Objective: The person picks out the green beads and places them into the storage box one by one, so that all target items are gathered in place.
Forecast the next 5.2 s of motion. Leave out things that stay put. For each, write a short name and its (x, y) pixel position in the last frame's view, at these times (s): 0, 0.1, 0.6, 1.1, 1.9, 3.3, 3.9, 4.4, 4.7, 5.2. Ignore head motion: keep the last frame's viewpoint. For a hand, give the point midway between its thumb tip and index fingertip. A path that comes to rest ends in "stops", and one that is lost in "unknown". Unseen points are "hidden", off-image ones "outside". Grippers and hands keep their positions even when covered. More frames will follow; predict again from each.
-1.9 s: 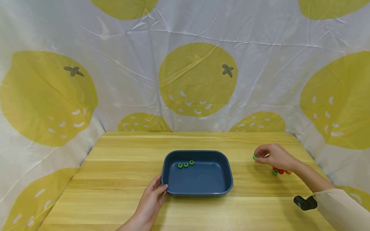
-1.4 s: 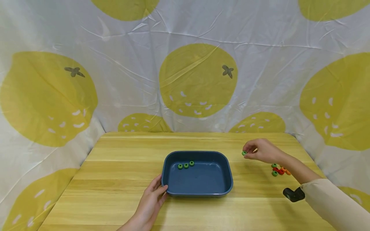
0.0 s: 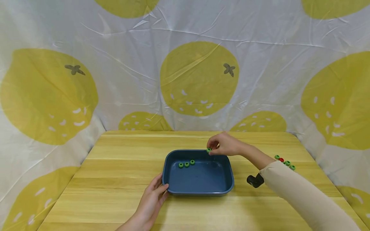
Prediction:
green bead: (209, 150) (207, 150) (200, 152) (218, 187) stops
right hand: (205, 153) (203, 152) (195, 155) (194, 154) (211, 151) (238, 151) (251, 155) (261, 161) (267, 166) (272, 174)

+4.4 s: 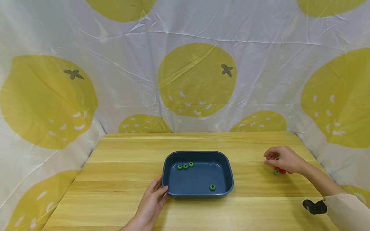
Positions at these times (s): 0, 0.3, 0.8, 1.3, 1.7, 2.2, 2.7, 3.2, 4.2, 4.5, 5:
green bead: (276, 172) (276, 172) (276, 172) (275, 172) (275, 170) (270, 165) (263, 160) (251, 156) (228, 151) (221, 150) (207, 152)
right hand: (261, 161) (267, 166) (272, 174) (272, 176) (272, 173) (266, 168) (259, 162) (248, 158) (225, 153) (218, 153) (204, 155)

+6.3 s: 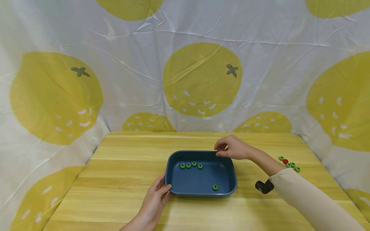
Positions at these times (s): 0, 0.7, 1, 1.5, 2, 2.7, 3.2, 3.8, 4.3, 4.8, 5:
green bead: (297, 169) (297, 169) (297, 169) (297, 169) (297, 169) (297, 169) (297, 169) (299, 167) (299, 162) (285, 158) (280, 156)
right hand: (212, 154) (228, 151) (237, 151) (252, 152) (266, 154) (295, 164) (294, 169) (296, 168) (294, 163) (281, 159) (275, 157)

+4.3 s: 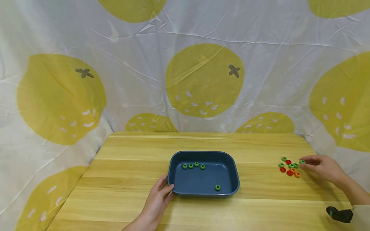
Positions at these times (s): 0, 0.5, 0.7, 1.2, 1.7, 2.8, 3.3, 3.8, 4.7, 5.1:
green bead: (302, 162) (288, 158) (282, 156) (271, 154) (257, 156) (228, 153) (213, 152) (200, 151) (192, 191) (192, 191)
right hand: (297, 163) (284, 159) (277, 158) (266, 156) (253, 158) (224, 156) (209, 155) (195, 154) (202, 154) (212, 152)

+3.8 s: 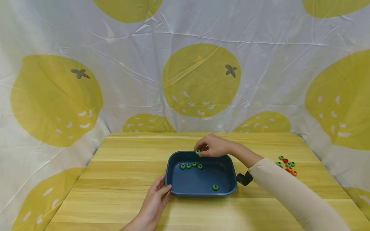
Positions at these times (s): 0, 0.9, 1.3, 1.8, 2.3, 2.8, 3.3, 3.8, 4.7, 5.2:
green bead: (198, 151) (190, 191) stops
right hand: (193, 154) (199, 154) (210, 152) (221, 149) (238, 144) (257, 142) (273, 146) (284, 152) (287, 166) (289, 165)

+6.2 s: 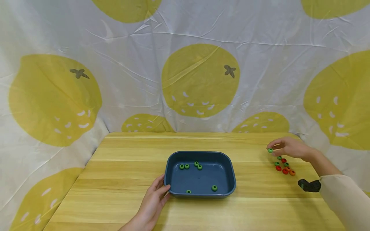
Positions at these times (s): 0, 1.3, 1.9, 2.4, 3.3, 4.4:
green bead: (271, 150) (231, 153) (212, 155) (199, 155) (195, 167) (195, 167)
right hand: (266, 152) (226, 155) (208, 158) (195, 158) (201, 155) (230, 149)

